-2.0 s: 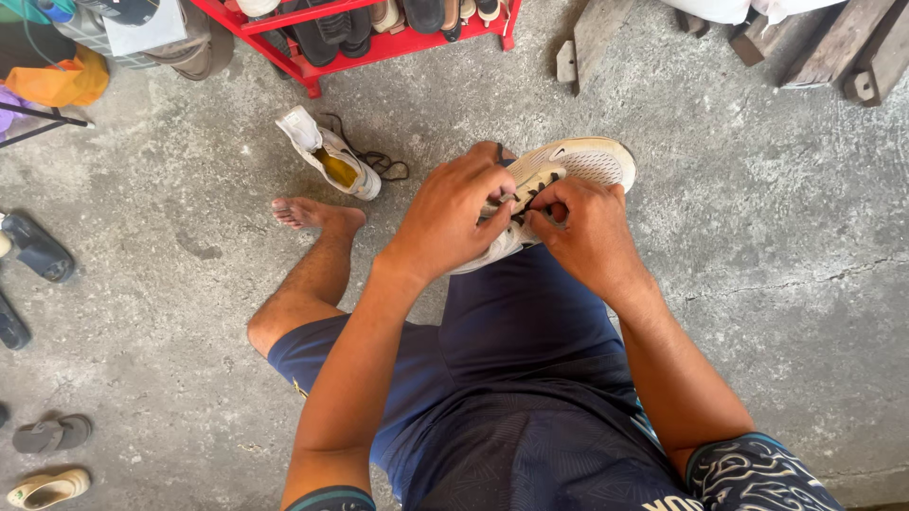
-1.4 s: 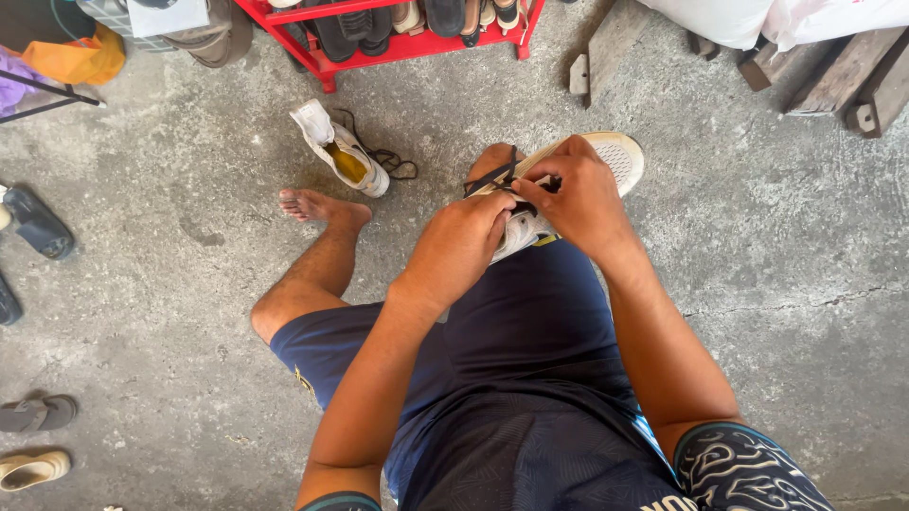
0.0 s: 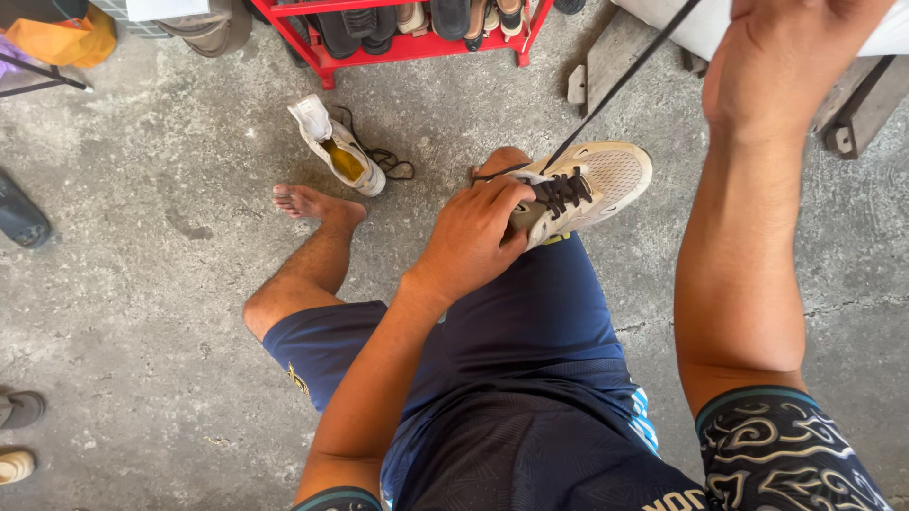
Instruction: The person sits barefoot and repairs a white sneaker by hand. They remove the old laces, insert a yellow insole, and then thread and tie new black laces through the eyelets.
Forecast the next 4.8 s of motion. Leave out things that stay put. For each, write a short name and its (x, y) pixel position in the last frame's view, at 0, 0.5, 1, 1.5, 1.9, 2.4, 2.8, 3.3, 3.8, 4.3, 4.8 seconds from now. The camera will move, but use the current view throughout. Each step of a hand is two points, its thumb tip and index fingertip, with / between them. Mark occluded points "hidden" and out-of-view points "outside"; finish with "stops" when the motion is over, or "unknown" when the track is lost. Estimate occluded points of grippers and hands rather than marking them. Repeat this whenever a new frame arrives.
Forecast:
black shoelace: (551, 183) (554, 175) (563, 148) (611, 151) (584, 173) (576, 163) (599, 169) (606, 162) (583, 172) (573, 148) (561, 166)
left hand: (526, 233)/(527, 198) (531, 223)/(530, 209) (581, 176)/(561, 142) (592, 187)/(585, 178) (587, 174)/(582, 180) (581, 187)/(583, 205) (583, 212)/(585, 224) (579, 201)/(580, 203) (565, 175)/(563, 158) (561, 181)/(566, 175) (570, 189)/(568, 180)

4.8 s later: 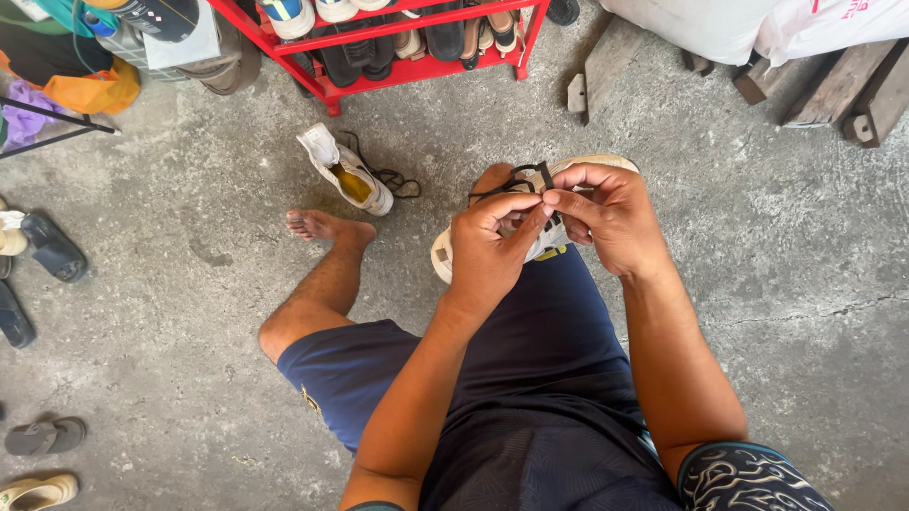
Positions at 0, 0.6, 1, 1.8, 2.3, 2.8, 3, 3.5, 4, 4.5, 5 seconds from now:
white sneaker: (537, 224) (537, 224) (535, 212) (522, 210) (525, 216) (524, 222) (525, 222) (529, 220) (531, 214) stops
black shoelace: (541, 185) (543, 187) (524, 194) (522, 195) (522, 200) (519, 204) (518, 203) (521, 202) (527, 201) (526, 204) (533, 208)
left hand: (550, 207)/(548, 199) (540, 208)/(541, 200) (538, 253)/(521, 239) (528, 250)/(524, 235) (528, 258)/(522, 248) (518, 267)/(521, 254) (513, 270)/(520, 254) (522, 262)/(523, 249) (523, 254)/(523, 239) (526, 253)/(523, 240) (524, 246)/(519, 233)
right hand: (552, 194)/(554, 192) (550, 198)/(551, 197) (531, 219)/(531, 217) (532, 231)/(540, 234) (535, 245)/(540, 247) (529, 256)/(536, 255) (529, 255)/(536, 258) (534, 257)/(541, 260) (545, 244)/(536, 243) (541, 239)/(536, 237) (547, 224)/(553, 226)

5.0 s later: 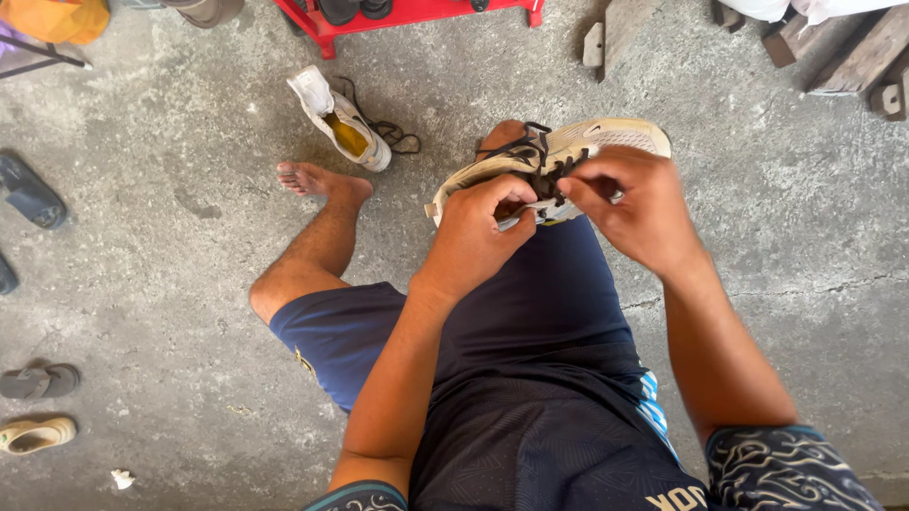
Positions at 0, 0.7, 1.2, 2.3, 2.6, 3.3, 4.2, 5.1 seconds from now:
white sneaker: (547, 173) (547, 178) (543, 174) (529, 171) (532, 169) (529, 168) (538, 174) (539, 175)
left hand: (535, 215)/(531, 201) (530, 212)/(520, 183) (528, 201)/(515, 166) (517, 198)/(502, 179) (516, 195)/(501, 177) (513, 197)/(499, 178) (511, 190)/(503, 176) (522, 197)/(488, 176)
right hand: (561, 192)/(568, 194) (557, 239)/(556, 250) (555, 230)/(560, 241) (535, 224)/(534, 235) (546, 288)/(552, 297) (525, 230)/(529, 248) (524, 223)/(541, 212) (533, 214)/(536, 223)

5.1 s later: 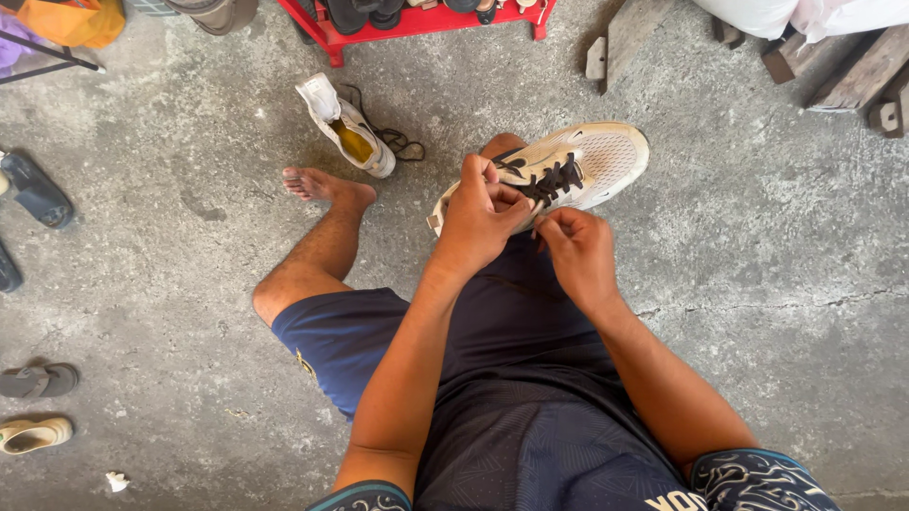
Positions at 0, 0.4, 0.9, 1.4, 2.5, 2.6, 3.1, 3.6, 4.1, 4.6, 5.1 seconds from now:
white sneaker: (545, 180) (550, 182) (550, 182) (551, 182) (543, 182) (543, 181) (445, 166) (385, 193) (328, 200) (305, 69) hidden
black shoelace: (548, 185) (551, 187) (551, 185) (553, 182) (544, 176) (544, 174) (453, 157) (410, 168) (358, 153) outside hidden
left hand: (529, 201)/(495, 180) (534, 209)/(503, 185) (536, 205)/(506, 184) (537, 206)/(506, 188) (533, 209)/(503, 171) (521, 209)/(497, 179) (421, 203)/(408, 203) (382, 208)/(373, 207) (361, 204)/(355, 206) (400, 131)/(353, 91) outside
right hand: (539, 219)/(542, 228) (545, 222)/(540, 236) (546, 221)/(546, 233) (551, 220)/(548, 233) (542, 205)/(543, 225) (546, 203)/(542, 219) (477, 173)/(489, 182) (442, 176)/(452, 181) (415, 266)/(417, 212) (423, 135)/(464, 87) unknown

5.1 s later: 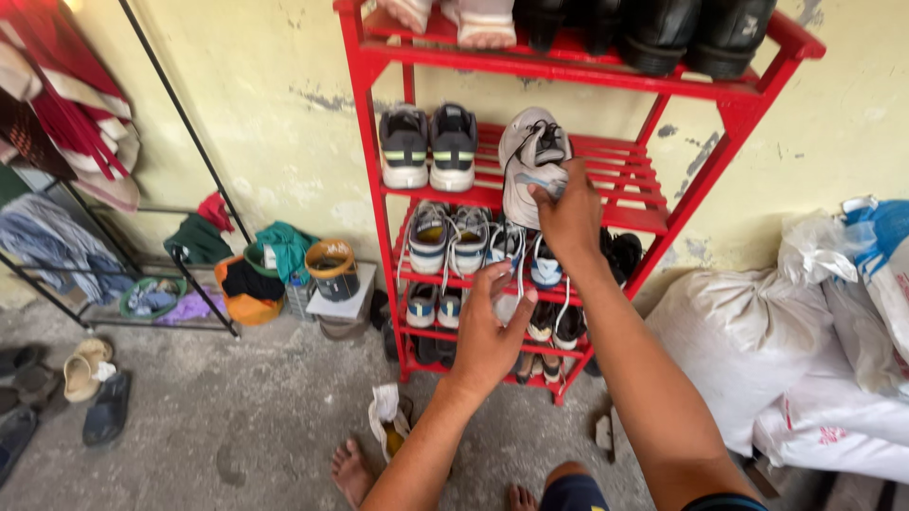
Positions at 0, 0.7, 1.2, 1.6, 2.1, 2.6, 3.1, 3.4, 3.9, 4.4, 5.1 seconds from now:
white sneaker: (534, 163) (560, 60) hidden hidden hidden hidden hidden hidden hidden hidden hidden
white sneaker: (393, 426) (393, 426) (393, 426) (437, 303) (426, 363) (432, 400) (457, 426) (448, 424) (436, 428) (447, 429) (444, 439)
yellow insole: (395, 441) (395, 441) (395, 441) (441, 317) (452, 391) hidden hidden hidden (448, 456) hidden hidden
left hand: (533, 297)/(508, 266) (495, 211)/(479, 191) (472, 266)/(443, 251) (496, 298)/(475, 290) (431, 341)/(394, 332) (426, 378)/(400, 365) (438, 409)/(416, 398) (430, 405)/(406, 396) (413, 390)/(404, 400) (419, 394)/(407, 398) (421, 401)/(409, 405)
right hand: (534, 187)/(564, 167) (510, 195)/(531, 177) (439, 287)/(443, 272) (440, 341)/(442, 326) (442, 376)/(444, 368) (449, 354)/(476, 317) (443, 376)/(451, 360) (432, 377)/(439, 358) (433, 386)/(424, 372) (431, 399)/(420, 390) (430, 397)/(424, 390)

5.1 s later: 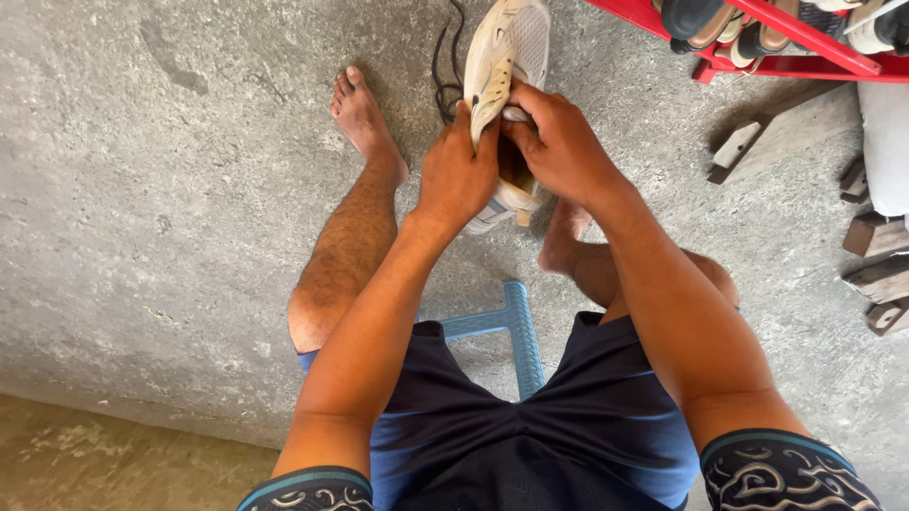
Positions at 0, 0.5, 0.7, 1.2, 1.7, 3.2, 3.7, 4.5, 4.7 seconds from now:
white sneaker: (504, 97) (501, 82) (524, 78) (465, 74) (414, 65) (485, 84) (489, 78) (499, 90) (502, 84)
yellow insole: hidden hidden hidden (538, 94) (506, 136) hidden hidden (526, 166) (537, 153)
left hand: (492, 121)/(464, 100) (498, 121)/(456, 79) (513, 122)/(468, 64) (478, 112)/(428, 58) (428, 98)/(353, 37) (523, 118)/(451, 72) (515, 116)/(447, 69) (517, 119)/(455, 73) (516, 115)/(456, 65)
right hand: (513, 119)/(505, 96) (521, 143)/(521, 141) (516, 143)/(511, 131) (574, 87)/(567, 103) (552, 146)/(546, 151) (504, 111)/(502, 102) (500, 135)/(502, 117) (508, 144)/(502, 130) (515, 133)/(503, 100)

